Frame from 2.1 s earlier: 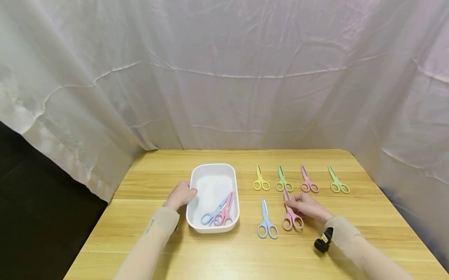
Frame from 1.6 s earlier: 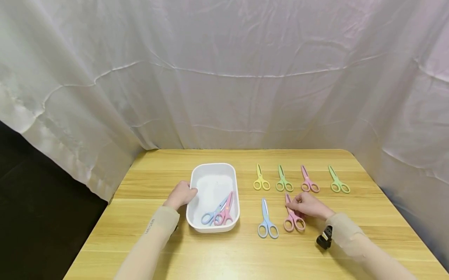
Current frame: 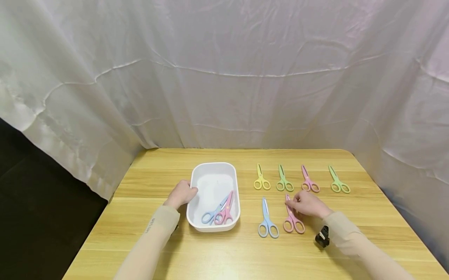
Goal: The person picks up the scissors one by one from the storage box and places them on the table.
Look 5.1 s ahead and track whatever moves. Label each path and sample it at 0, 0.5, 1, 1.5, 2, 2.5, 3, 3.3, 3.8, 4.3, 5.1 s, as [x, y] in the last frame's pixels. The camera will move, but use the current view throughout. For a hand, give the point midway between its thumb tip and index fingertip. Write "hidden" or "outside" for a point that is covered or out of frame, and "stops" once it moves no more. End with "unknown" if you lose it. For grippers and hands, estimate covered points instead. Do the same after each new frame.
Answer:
pink scissors: [227, 210] [227, 210] [227, 210] [227, 210] [227, 210] [227, 210] [227, 210] [228, 206] [230, 200] [232, 194] [224, 193]
right hand: [292, 206] [288, 195] [274, 181] [252, 171] [227, 177] [218, 194] [215, 209] [214, 214] [214, 218] stops

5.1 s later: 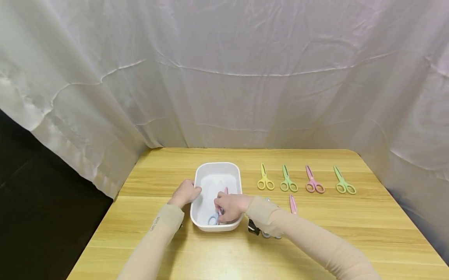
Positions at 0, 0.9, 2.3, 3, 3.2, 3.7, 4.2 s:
pink scissors: [227, 193] [227, 191] [224, 204] [226, 192] [227, 190] [228, 186] [233, 183]
right hand: [221, 218] [224, 214] [223, 206] [224, 192] [224, 188] [229, 180] [237, 180]

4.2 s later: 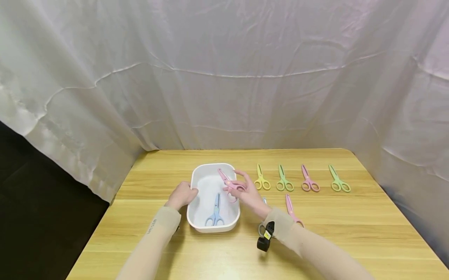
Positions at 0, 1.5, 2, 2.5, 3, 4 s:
pink scissors: [229, 183] [285, 188] [298, 196] [309, 208] [315, 214] [323, 218]
right hand: [233, 180] [282, 186] [293, 191] [303, 198] [309, 205] [320, 212]

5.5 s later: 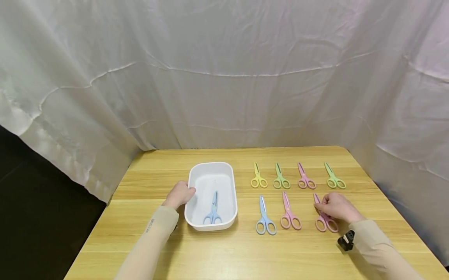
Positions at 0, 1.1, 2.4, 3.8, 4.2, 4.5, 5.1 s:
right hand: [321, 209] [292, 193] [234, 191] [212, 205] [210, 205] [208, 211] [213, 216]

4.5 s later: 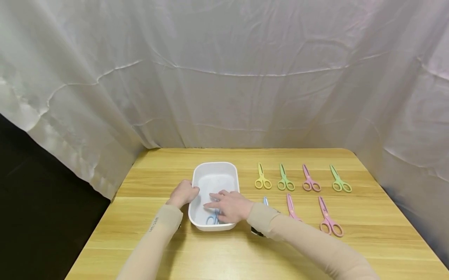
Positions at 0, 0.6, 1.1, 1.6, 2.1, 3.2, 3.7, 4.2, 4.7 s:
light blue scissors: [215, 214] [215, 214] [215, 214] [215, 214] [217, 217] [218, 216] [223, 213] [219, 209] [216, 200]

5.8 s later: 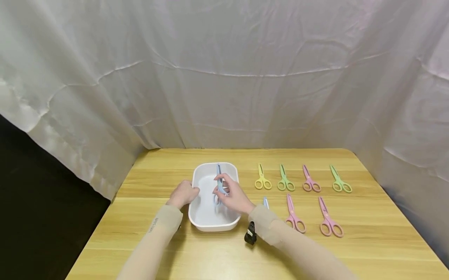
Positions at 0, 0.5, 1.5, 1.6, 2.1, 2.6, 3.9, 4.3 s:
light blue scissors: [220, 187] [223, 186] [257, 194] [260, 194] [282, 195] [304, 193] [346, 213] [350, 217]
right hand: [216, 187] [222, 176] [253, 186] [257, 186] [278, 186] [300, 184] [339, 203] [346, 209]

